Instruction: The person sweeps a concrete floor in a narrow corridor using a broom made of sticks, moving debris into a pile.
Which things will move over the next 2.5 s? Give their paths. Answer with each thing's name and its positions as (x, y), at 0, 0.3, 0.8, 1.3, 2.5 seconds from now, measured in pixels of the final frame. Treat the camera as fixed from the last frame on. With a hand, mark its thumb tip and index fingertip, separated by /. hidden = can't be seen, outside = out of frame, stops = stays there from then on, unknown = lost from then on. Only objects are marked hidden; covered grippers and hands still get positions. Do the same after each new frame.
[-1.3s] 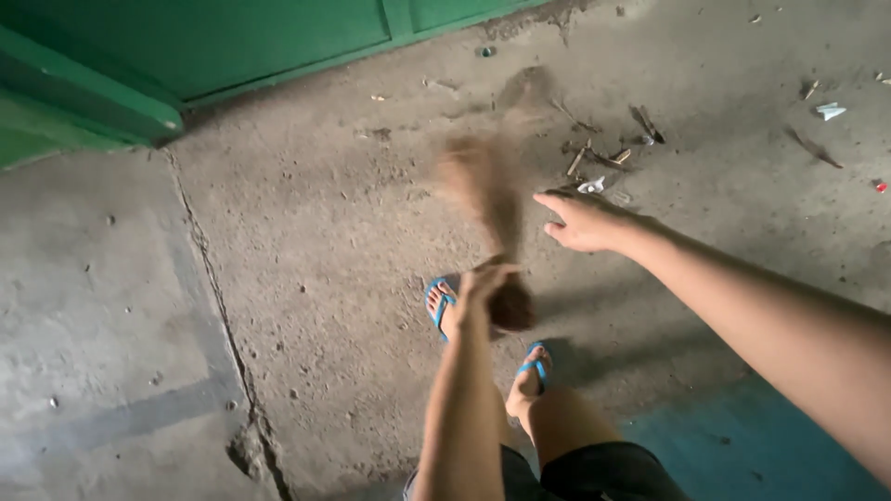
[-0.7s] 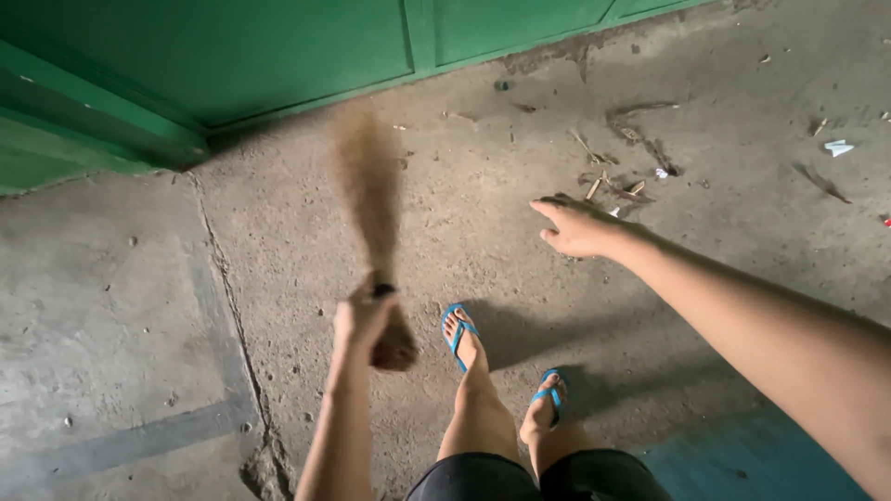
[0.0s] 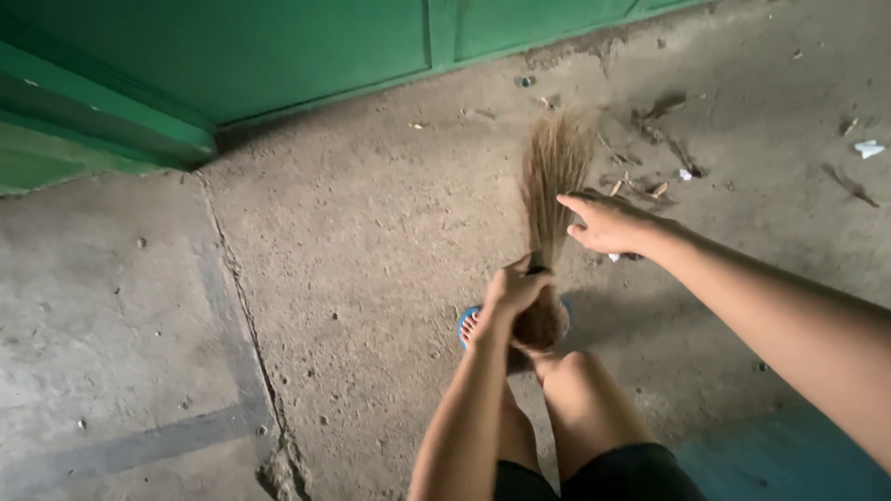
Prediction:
brown stick broom: (548, 223) (406, 224) (411, 213) (539, 144) (455, 159)
left hand: (551, 279)/(539, 260) (422, 285)/(410, 271) (454, 253)/(438, 250) (544, 211)/(537, 205) (460, 229)/(447, 211)
right hand: (572, 229)/(564, 195) (551, 215)/(540, 183) (559, 177)/(542, 146) (603, 135)/(589, 105) (594, 145)/(588, 115)

